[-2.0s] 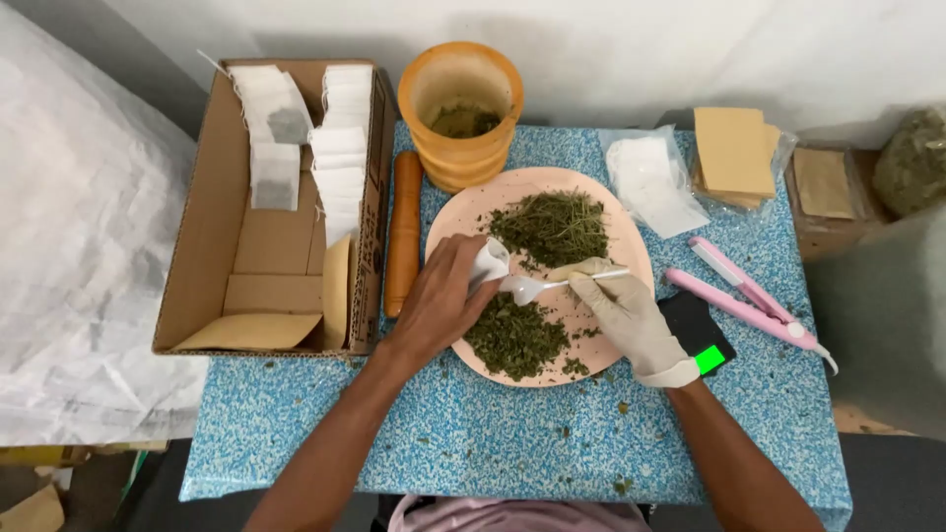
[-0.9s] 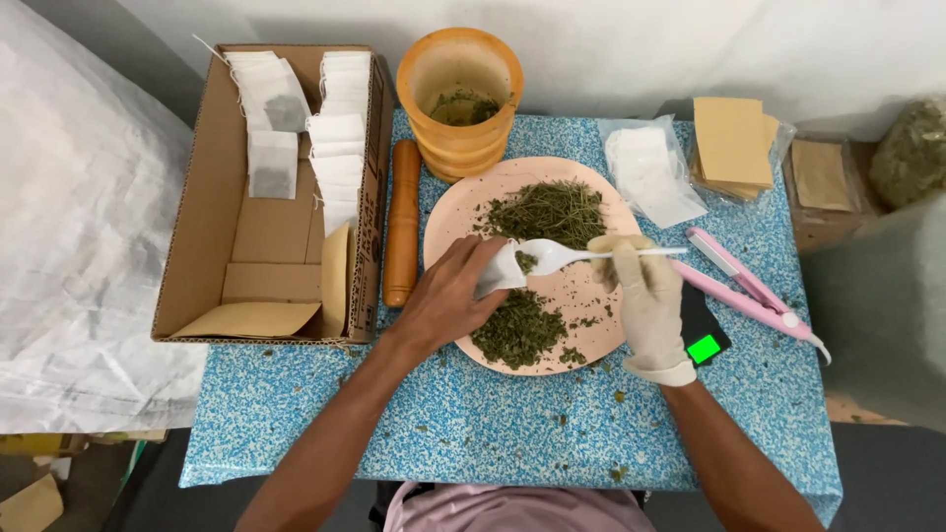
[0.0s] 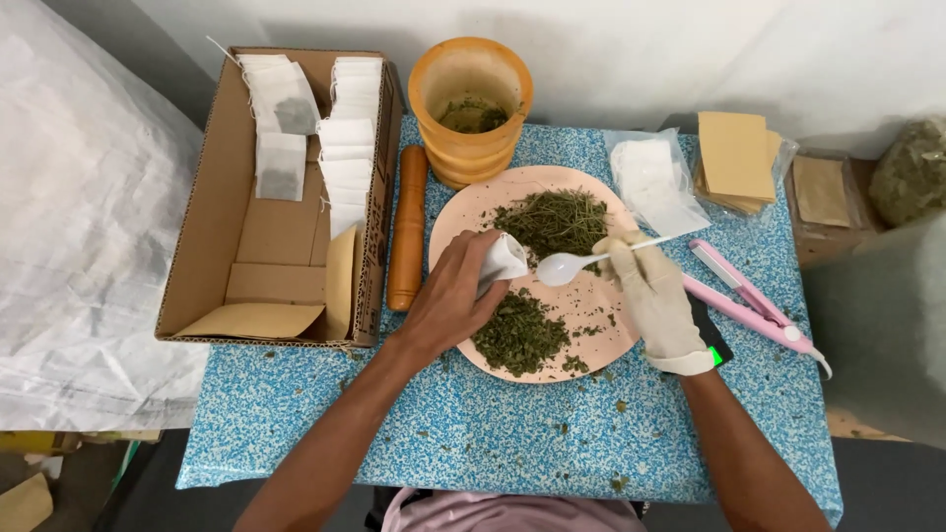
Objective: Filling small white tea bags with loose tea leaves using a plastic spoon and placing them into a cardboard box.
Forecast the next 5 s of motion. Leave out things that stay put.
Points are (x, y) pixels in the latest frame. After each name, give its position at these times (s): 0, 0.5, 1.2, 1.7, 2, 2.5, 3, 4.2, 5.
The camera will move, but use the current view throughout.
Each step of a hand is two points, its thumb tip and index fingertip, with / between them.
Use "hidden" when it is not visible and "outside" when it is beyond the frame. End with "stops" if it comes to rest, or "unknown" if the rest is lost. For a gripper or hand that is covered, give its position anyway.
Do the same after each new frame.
white plastic spoon: (591, 260) (566, 285) (595, 276) (586, 291) (582, 288) (584, 291) (589, 289) (597, 287) (595, 281)
right hand: (620, 239)/(595, 252) (595, 258)/(576, 275) (631, 246)/(609, 261) (603, 257)/(589, 281) (602, 256)/(584, 279) (600, 261)/(584, 268) (598, 259)/(585, 268) (604, 253)/(593, 276) (616, 250)/(601, 273)

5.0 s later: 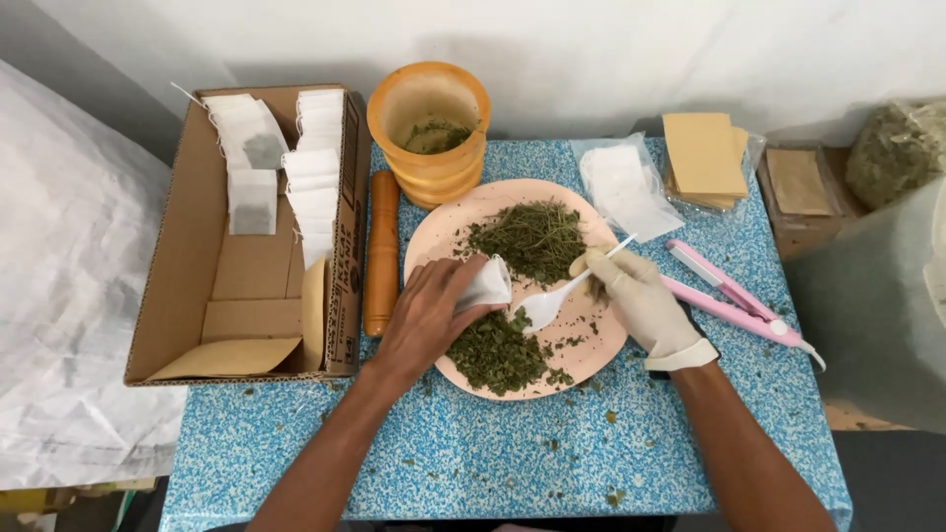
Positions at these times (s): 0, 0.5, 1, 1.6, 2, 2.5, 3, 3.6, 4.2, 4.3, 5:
white plastic spoon: (566, 290) (562, 266) (552, 268) (541, 322) stops
small white tea bag with leaves: (488, 284) (491, 285) (482, 278) (480, 268) (528, 270) stops
left hand: (490, 306)/(484, 262) (497, 309)/(485, 260) (484, 296)/(476, 252) (490, 288)/(476, 244) (547, 306)/(520, 246) (509, 272)/(512, 273) (511, 272)/(510, 282) (517, 275)/(516, 282) (510, 277)/(507, 286) (508, 277)/(506, 286) (525, 288)/(516, 289)
right hand: (590, 256)/(578, 280) (599, 253)/(574, 261) (586, 273)/(568, 280) (564, 392)/(555, 317) (541, 268)/(547, 263) (538, 262)/(546, 255) (517, 285)/(523, 262) (523, 281)/(529, 268) (526, 276)/(527, 274) (527, 277)/(530, 274) (535, 275)/(536, 272)

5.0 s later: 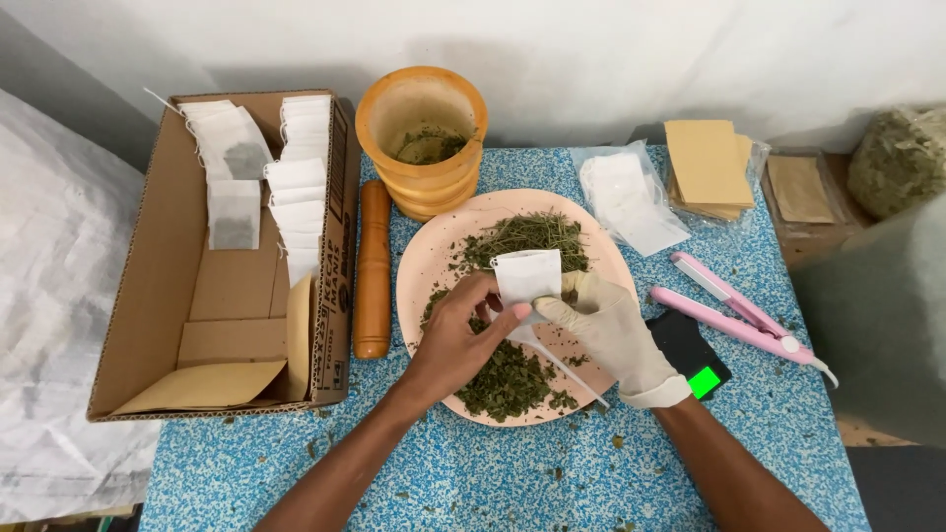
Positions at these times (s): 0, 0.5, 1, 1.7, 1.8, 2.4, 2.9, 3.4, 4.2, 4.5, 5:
small white tea bag with leaves: (528, 282) (525, 284) (522, 282) (536, 286) (537, 288) (535, 297) (522, 295) (518, 310) (514, 316) (511, 314) (523, 298)
left hand: (523, 308)/(514, 309) (517, 307)/(508, 311) (524, 307)/(524, 299) (518, 312)/(512, 319) (518, 312)/(511, 316) (513, 304)/(514, 306) (516, 311)/(507, 319) (499, 289)/(490, 258) (497, 286)/(496, 293) (481, 282)/(489, 295) (455, 262)/(447, 238)
right hand: (534, 292)/(534, 288) (530, 294)/(528, 295) (535, 292)/(531, 293) (509, 308)/(513, 282) (515, 305)/(518, 281) (517, 319)/(518, 298) (524, 311)/(528, 306) (529, 315)/(530, 313) (521, 325)/(524, 323) (518, 325)/(520, 324) (533, 308)/(532, 305)

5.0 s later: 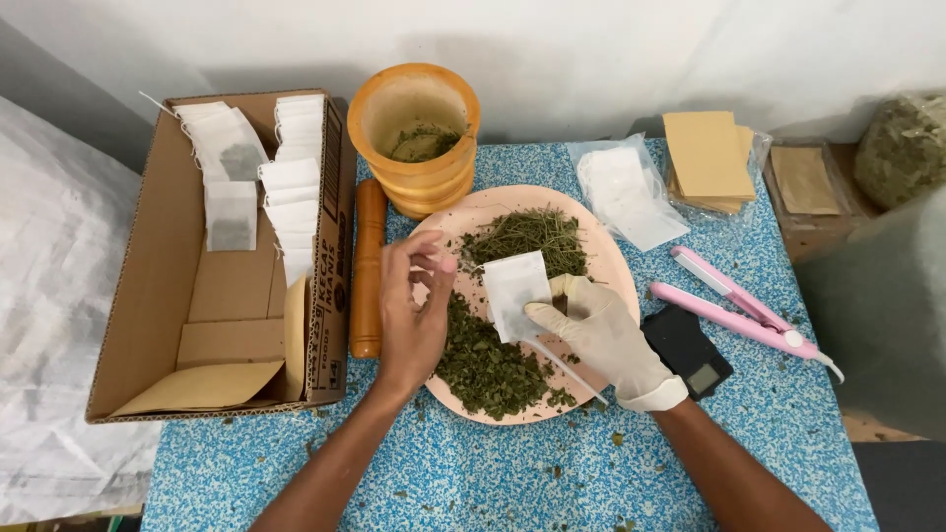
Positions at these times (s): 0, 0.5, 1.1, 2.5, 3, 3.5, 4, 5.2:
small white tea bag with leaves: (519, 296) (515, 297) (530, 334) (538, 314) (547, 306) (548, 303) (525, 317) (522, 296)
left hand: (448, 260)/(440, 235) (477, 275)/(480, 272) (506, 299)/(510, 305) (507, 303)/(517, 301) (509, 311)/(521, 303) (510, 322)/(506, 329) (505, 307)/(512, 285) (496, 298)/(493, 293)
right hand: (529, 305)/(529, 303) (528, 299)/(529, 298) (533, 305)/(525, 293) (546, 283)/(540, 274) (557, 273)/(555, 261) (561, 268)/(558, 257) (531, 297)/(528, 286) (514, 307)/(514, 289)

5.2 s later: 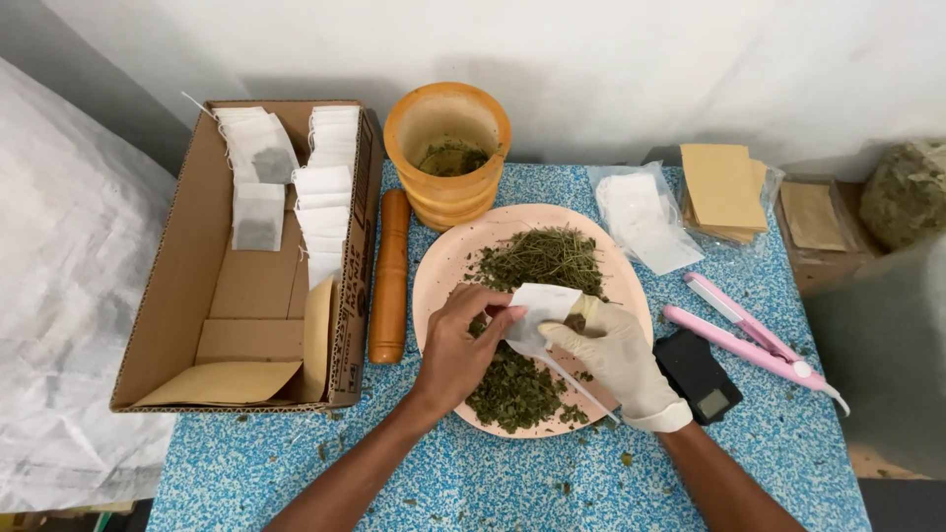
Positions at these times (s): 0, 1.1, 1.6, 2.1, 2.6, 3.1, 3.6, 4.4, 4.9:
small white tea bag with leaves: (541, 312) (539, 307) (557, 324) (492, 277) (316, 204) (322, 242) (317, 256) (316, 261) hidden
left hand: (517, 312)/(514, 307) (516, 306)/(514, 312) (535, 315)/(536, 318) (457, 283)/(468, 281) (297, 251)/(288, 250) (316, 267)/(309, 276) (308, 251)/(318, 240) (304, 264)/(309, 240) (335, 267)/(318, 244)
right hand: (533, 322)/(534, 304) (535, 320)/(536, 310) (566, 296)/(563, 285) (503, 275)/(495, 250) (339, 178)/(337, 167) (320, 218)/(334, 211) (311, 213)/(323, 216) (308, 193)/(328, 189) (319, 180)/(345, 175)

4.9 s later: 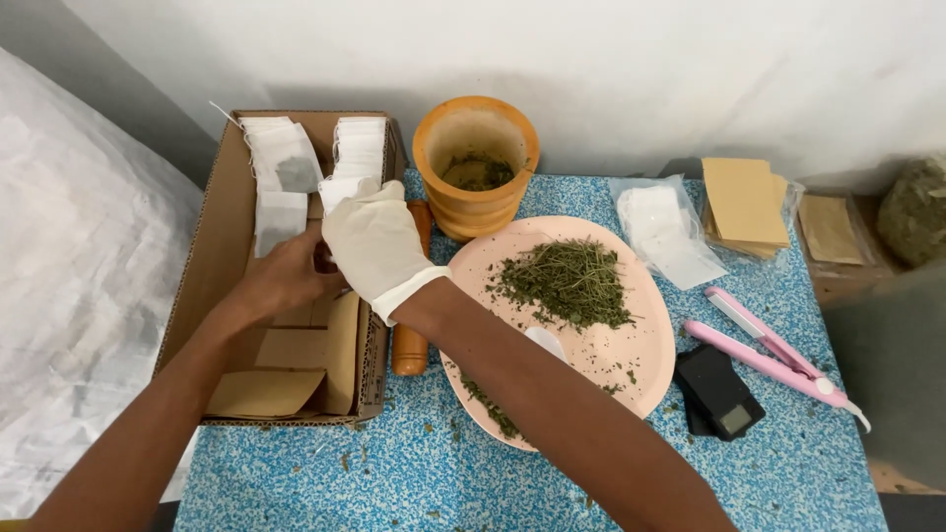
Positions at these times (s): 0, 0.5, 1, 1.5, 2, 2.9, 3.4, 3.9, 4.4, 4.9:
small empty white tea bag: (693, 265) (693, 265) (693, 265) (693, 265) (697, 258) (571, 306) (571, 299) (563, 308) stops
left hand: (359, 279)/(341, 255) (354, 278)/(318, 247) (432, 258)/(406, 254) (643, 282)/(654, 252) (657, 275)/(685, 242) (558, 312)/(551, 311) (569, 336)/(568, 310) (576, 342)/(579, 322) (578, 345)/(581, 327) (565, 338)/(568, 324)
right hand: (345, 192)/(370, 187) (361, 233)/(367, 234) (490, 308)/(498, 288) (693, 304)/(691, 279) (712, 287)/(709, 281) (610, 327)/(622, 320) (581, 348)/(578, 330) (587, 349)/(580, 336) (584, 350)/(582, 336) (589, 340)/(574, 331)

